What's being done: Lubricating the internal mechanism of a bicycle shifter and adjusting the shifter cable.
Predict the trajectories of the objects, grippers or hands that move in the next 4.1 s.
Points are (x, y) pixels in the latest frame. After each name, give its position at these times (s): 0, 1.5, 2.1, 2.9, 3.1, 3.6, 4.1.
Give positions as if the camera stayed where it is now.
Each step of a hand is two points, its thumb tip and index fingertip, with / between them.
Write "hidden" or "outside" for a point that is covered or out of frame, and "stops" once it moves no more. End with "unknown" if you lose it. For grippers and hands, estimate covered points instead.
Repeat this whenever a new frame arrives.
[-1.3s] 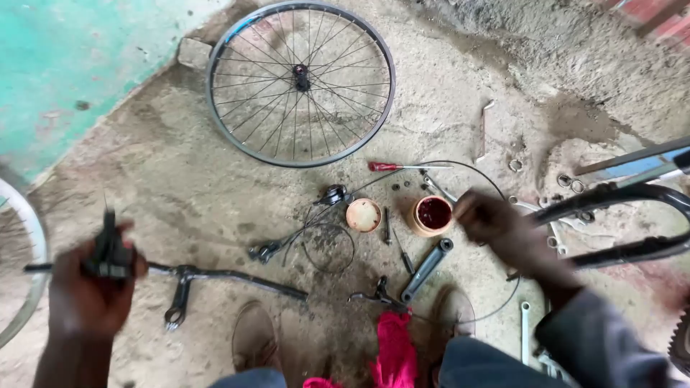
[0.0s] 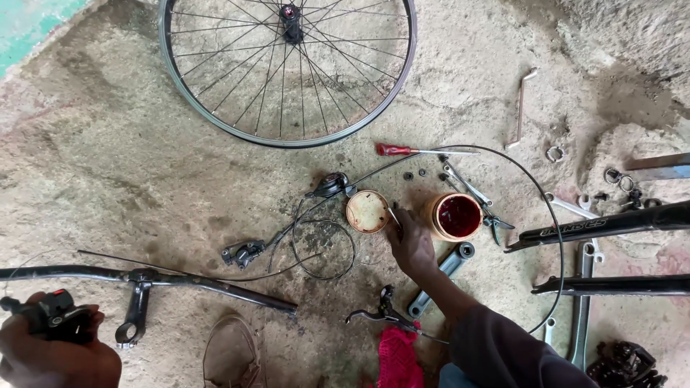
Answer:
black bicycle gear shifter: (54, 318) (194, 306) (198, 301) (347, 300) (387, 278) (389, 339) outside
black-handled screwdriver: (397, 222) hidden (396, 236) outside outside outside outside
left hand: (53, 313)/(48, 300) (176, 302)/(189, 278) (182, 299)/(197, 278) (347, 261)/(360, 247) (416, 264)/(396, 251) (406, 329)/(411, 283) outside/(425, 357)
right hand: (391, 228)/(392, 213) (387, 211)/(390, 211) (379, 255)/(379, 253) (454, 290)/(466, 289) (444, 293)/(457, 303) (487, 356)/(499, 360) outside

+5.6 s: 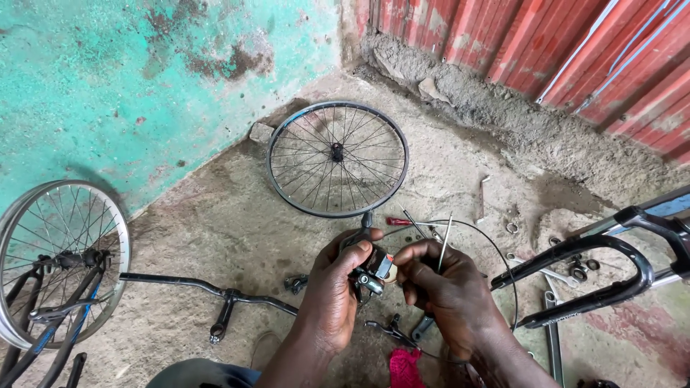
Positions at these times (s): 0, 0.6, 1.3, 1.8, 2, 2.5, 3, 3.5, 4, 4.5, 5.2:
black bicycle gear shifter: (369, 264) (370, 260) (369, 262) (371, 261) (374, 263) (378, 266) (383, 271) stops
black-handled screwdriver: (442, 255) (437, 257) (435, 256) (435, 254) (442, 252) (452, 240) (455, 238) (454, 235) (442, 244) stops
left hand: (363, 248)/(378, 236) (369, 247)/(380, 237) (351, 241)/(370, 234) (375, 252)/(382, 240) (374, 254)/(383, 236) (372, 271)/(388, 243) (365, 276)/(390, 250) (368, 277)/(388, 244) (375, 278)/(385, 244) (384, 284)/(400, 256) (386, 282)/(400, 255)
right hand: (405, 265)/(399, 262) (405, 266)/(394, 258) (403, 263)/(391, 261) (400, 265)/(393, 263) (408, 268)/(399, 262) (418, 255)/(406, 244) (417, 254)/(406, 248) (418, 256)/(410, 240) (404, 259)/(399, 251) (402, 268)/(397, 258) (399, 266)/(399, 261)

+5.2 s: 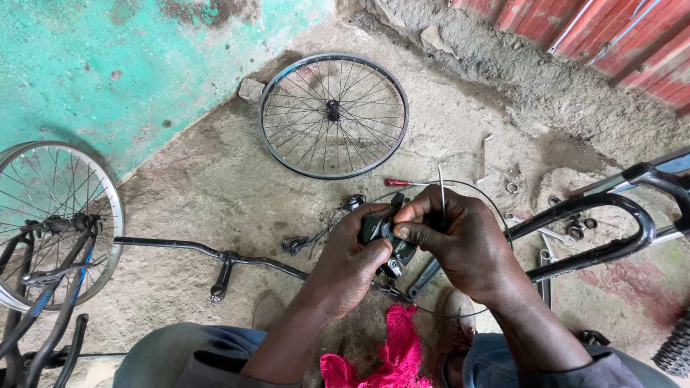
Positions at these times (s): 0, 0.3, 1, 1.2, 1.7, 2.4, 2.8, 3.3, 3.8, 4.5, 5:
black bicycle gear shifter: (388, 239) (389, 241) (395, 249) (396, 246) (394, 246) (395, 245) (393, 244) (395, 253) (394, 260) stops
black-handled screwdriver: (444, 210) (444, 210) (446, 211) (451, 206) (464, 201) (461, 208) (450, 209) (436, 217) (429, 224) stops
left hand: (387, 249)/(401, 221) (384, 251)/(402, 223) (387, 249)/(404, 229) (383, 249)/(398, 227) (386, 248)/(403, 233) (387, 249)/(403, 230) (385, 246)/(400, 228) (388, 249)/(404, 235) (391, 256)/(397, 250) (390, 259)/(405, 243) (385, 253)/(397, 244)
right hand: (400, 233)/(401, 227) (402, 235)/(404, 229) (407, 237)/(406, 231) (418, 221)/(403, 219) (427, 215)/(420, 211) (419, 236)/(413, 223) (416, 235)/(410, 230) (408, 245)/(405, 237) (406, 253)/(403, 248) (404, 249)/(405, 244) (397, 249)/(400, 242)

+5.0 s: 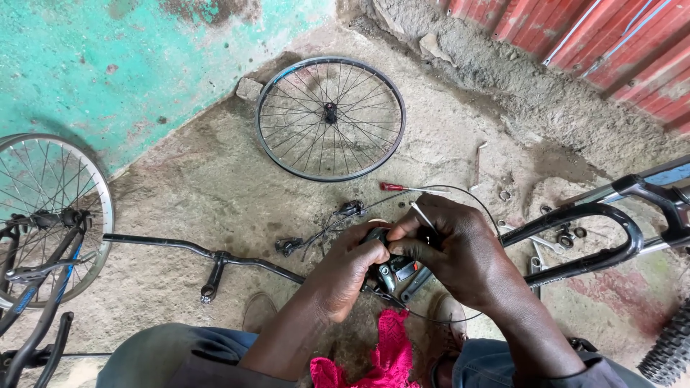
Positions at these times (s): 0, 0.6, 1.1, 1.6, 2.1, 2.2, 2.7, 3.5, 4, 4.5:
black bicycle gear shifter: (388, 260) (389, 258) (388, 253) (378, 244) (373, 236) stops
black-handled screwdriver: (430, 224) (434, 219) (448, 202) (445, 186) (421, 179) (416, 181) (405, 183) (398, 189) (409, 196) (408, 197)
left hand: (381, 254)/(394, 245) (379, 253)/(398, 236) (390, 249)/(404, 230) (377, 236)/(392, 225) (368, 228)/(378, 218) (368, 228)/(385, 216) (368, 227)/(386, 214) (368, 227)/(384, 216) (370, 232)/(380, 213) (368, 231)/(379, 210)
right hand: (395, 249)/(398, 242) (400, 230)/(396, 229) (447, 212)/(435, 190) (446, 198)/(444, 162) (409, 169)/(428, 169) (405, 170)/(422, 171) (396, 171)/(414, 173) (407, 200)/(404, 179) (405, 208)/(404, 173) (406, 214)/(416, 186)

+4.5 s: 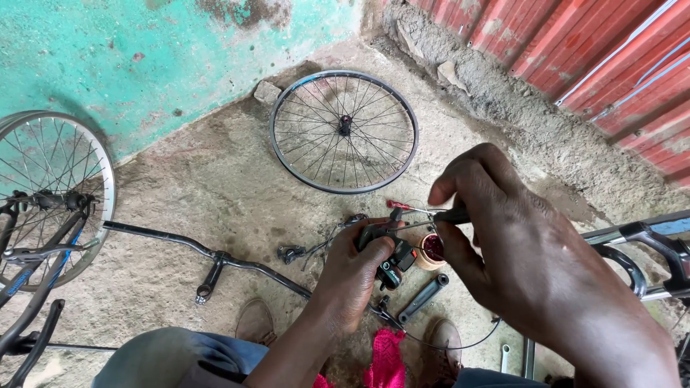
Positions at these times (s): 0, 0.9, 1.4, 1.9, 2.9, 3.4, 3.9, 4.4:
black bicycle gear shifter: (388, 253) (389, 254) (386, 254) (383, 254) (383, 240) (368, 198) (336, 208) (348, 216)
black-handled screwdriver: (442, 218) (422, 233) (429, 230) (429, 231) (424, 223) (429, 189) (383, 218) (378, 225)
left hand: (389, 246)/(400, 227) (392, 246)/(397, 228) (390, 249)/(397, 228) (384, 249)/(388, 228) (387, 237)/(387, 214) (374, 188)/(378, 182) (345, 220)/(348, 211) (357, 228)/(354, 225)
right hand: (438, 234)/(450, 208) (434, 233)/(427, 211) (426, 205)/(439, 196) (421, 240)/(435, 218) (428, 208)/(432, 186) (447, 194)/(441, 190) (401, 227)/(392, 216) (401, 250)/(383, 225)

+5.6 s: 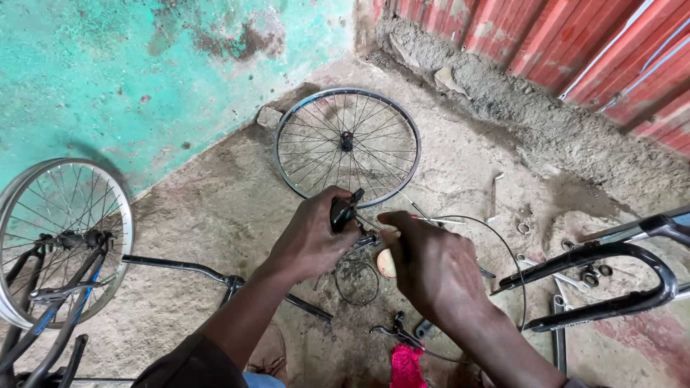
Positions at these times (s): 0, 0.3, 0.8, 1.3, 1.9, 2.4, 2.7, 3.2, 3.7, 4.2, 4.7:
black bicycle gear shifter: (344, 213) (340, 214) (345, 216) (382, 233) (384, 231) (386, 232) (387, 234) (386, 233) (383, 240) (385, 242) (372, 237)
black-handled screwdriver: (379, 231) (373, 235) (416, 233) (458, 183) (447, 188) (438, 197) (437, 198) (437, 198) (438, 209) (427, 214) (409, 212)
left hand: (356, 236)/(357, 210) (353, 237)/(354, 206) (355, 228)/(361, 206) (379, 214)/(396, 215) (372, 214)/(394, 213) (376, 215)/(396, 216) (376, 216)/(396, 217) (375, 217)/(394, 219) (376, 219)/(391, 223) (377, 216)/(395, 227) (362, 208)/(381, 220)
right hand: (391, 231)/(389, 220) (380, 244)/(378, 262) (389, 236)/(393, 235) (444, 194)/(455, 183) (444, 195)/(444, 187) (438, 205)/(436, 199) (438, 205)/(437, 200) (438, 204)/(438, 201) (427, 215)/(423, 200) (423, 195)/(427, 187) (414, 219)/(412, 204)

